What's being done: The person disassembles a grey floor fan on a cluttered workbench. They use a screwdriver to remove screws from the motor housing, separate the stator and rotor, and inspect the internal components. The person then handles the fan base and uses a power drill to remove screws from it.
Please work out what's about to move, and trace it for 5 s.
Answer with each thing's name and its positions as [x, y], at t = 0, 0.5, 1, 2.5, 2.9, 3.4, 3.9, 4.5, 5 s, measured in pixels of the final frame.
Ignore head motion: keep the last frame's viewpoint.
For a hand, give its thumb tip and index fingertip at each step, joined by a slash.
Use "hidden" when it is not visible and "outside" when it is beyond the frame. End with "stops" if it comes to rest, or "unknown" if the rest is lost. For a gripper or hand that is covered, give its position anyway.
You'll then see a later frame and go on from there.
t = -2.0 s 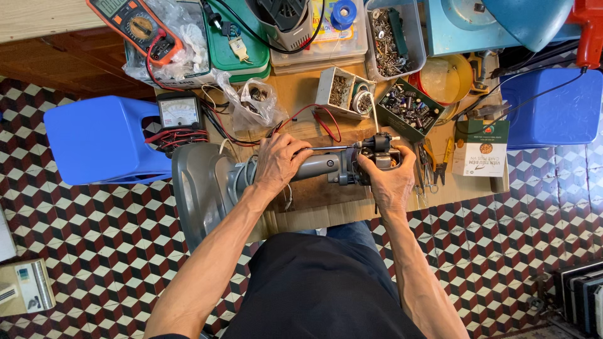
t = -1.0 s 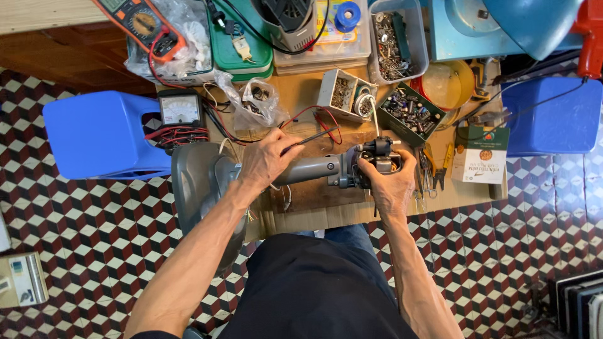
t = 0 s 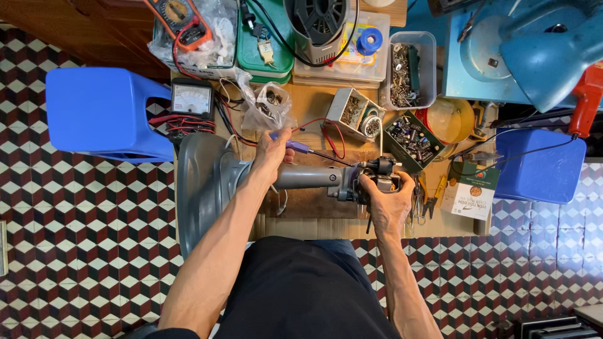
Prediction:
left hand: [289, 128]/[281, 132] [288, 130]/[283, 136] [287, 130]/[282, 136] [294, 134]/[284, 138] [293, 131]/[276, 152] [301, 158]/[278, 164] [304, 166]/[294, 152] [302, 162]/[292, 156] [302, 164]/[292, 160]

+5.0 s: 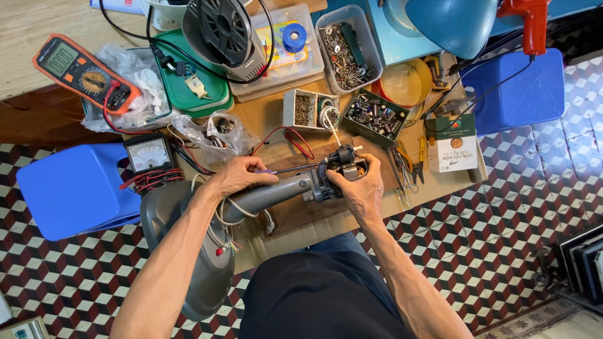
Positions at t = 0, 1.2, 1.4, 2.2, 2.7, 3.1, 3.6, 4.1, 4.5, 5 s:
purple-handled screwdriver: [272, 172] [285, 172] [287, 170] [252, 182] [162, 103] [194, 128] [228, 156] [259, 181] [267, 181] [261, 193]
left hand: [273, 180]/[265, 179] [285, 176]/[283, 175] [294, 170]/[295, 168] [317, 161]/[315, 162] [212, 49]/[207, 45] [202, 40]/[179, 26] [200, 28]/[186, 16] [314, 161]/[313, 154] [317, 176]/[321, 160] [316, 208]/[308, 171]

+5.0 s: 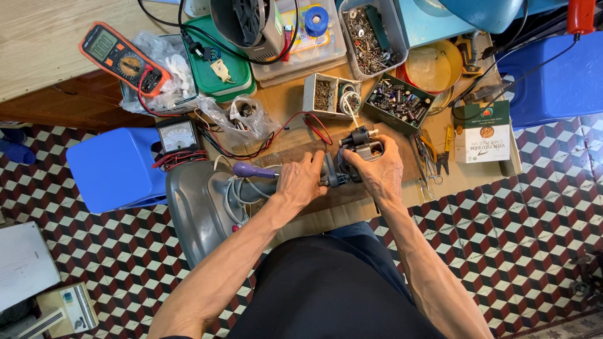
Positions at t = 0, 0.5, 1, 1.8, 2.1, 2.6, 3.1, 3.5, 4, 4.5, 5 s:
purple-handled screwdriver: [271, 173] [272, 176] [267, 190] [364, 195] [358, 194] [352, 197] [339, 195] [330, 193] [330, 194] [330, 196] hidden
left hand: [326, 191]/[319, 154] [327, 190]/[322, 153] [256, 115]/[283, 121] [328, 183]/[327, 175] [334, 176]/[334, 169] [331, 175]/[334, 169] [325, 178]/[331, 172] [331, 179]/[329, 172] [327, 182]/[330, 174] [330, 183]/[329, 175] [329, 207]/[337, 185]
right hand: [346, 154]/[377, 138] [351, 153]/[375, 132] [360, 148]/[387, 126] [368, 196]/[379, 190] [362, 194]/[372, 188] [339, 199]/[357, 195] [323, 212]/[311, 195] [325, 219]/[332, 205] [329, 215]/[313, 200] [333, 212]/[328, 199] [324, 222]/[319, 213]

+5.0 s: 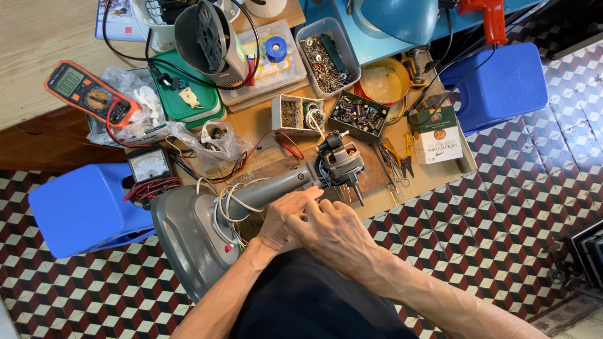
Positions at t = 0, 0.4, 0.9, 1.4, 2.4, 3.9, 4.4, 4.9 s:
left hand: [313, 217]/[317, 193] [311, 206]/[312, 196] [314, 213]/[313, 200] [305, 216]/[306, 206] [308, 204]/[305, 198] [304, 200]/[300, 184] [309, 196]/[305, 182] [306, 196]/[302, 184]
right hand: [310, 229]/[304, 220] [309, 228]/[296, 214] [274, 231]/[292, 240] [276, 221]/[279, 219] [284, 215]/[307, 203] [296, 213]/[305, 201] [304, 212]/[298, 200] [316, 213]/[294, 201]

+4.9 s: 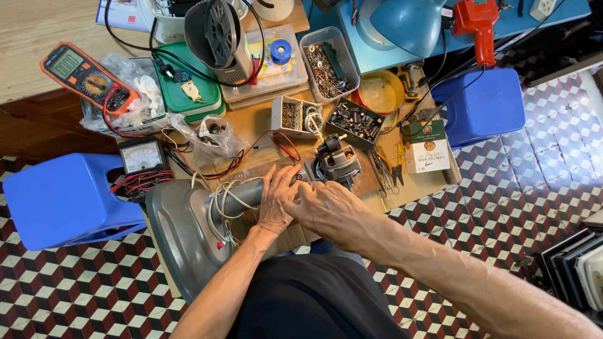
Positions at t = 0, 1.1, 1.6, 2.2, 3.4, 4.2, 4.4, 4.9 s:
purple-handled screwdriver: hidden [308, 195] hidden hidden [418, 175] [382, 213] [390, 209] [399, 195]
grey fan base with neck: [204, 218] [204, 218] [204, 218] [214, 217] [200, 222] [196, 213] [198, 212] [184, 229]
fan motor: [338, 163] [338, 163] [338, 163] [345, 163] [375, 144] [381, 169] [390, 167] [412, 148]
left hand: [305, 196]/[301, 185] [304, 193]/[305, 181] [306, 201]/[306, 186] [316, 202]/[305, 171] [299, 192]/[289, 157] [294, 181]/[278, 147] [284, 179]/[276, 151] [278, 199]/[263, 154]
right hand: [317, 213]/[297, 199] [280, 181]/[282, 180] [274, 229]/[276, 224] [342, 173]/[361, 147] [362, 166]/[390, 141] [399, 157]/[385, 171] [404, 156]/[390, 168] [436, 137]/[409, 147]

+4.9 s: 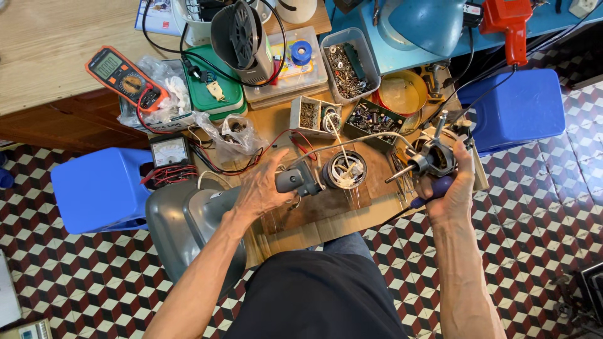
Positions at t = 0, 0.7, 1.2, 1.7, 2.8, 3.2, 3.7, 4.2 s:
purple-handled screwdriver: [419, 202] [442, 206] [461, 221] [456, 219] [481, 177] [485, 150] [484, 145] [482, 139]
grey fan base with neck: [205, 217] [227, 206] [240, 198] [245, 189] [244, 202] stops
fan motor: [437, 153] [481, 145] [509, 168] [501, 165] [449, 141] [432, 132] [409, 137] [397, 133]
left hand: [296, 195]/[285, 150] [295, 182]/[296, 173] [242, 147]/[245, 149] [258, 150]/[254, 142] [352, 186]/[346, 178] [429, 146]/[403, 127] [412, 131]/[405, 142] [389, 126]/[405, 135]
right hand: [465, 144]/[434, 152] [530, 147]/[467, 140] [561, 170]/[492, 157] [566, 170]/[493, 151] [472, 130]/[462, 155] [448, 117]/[445, 135] [411, 123]/[424, 140] [444, 101]/[417, 124]

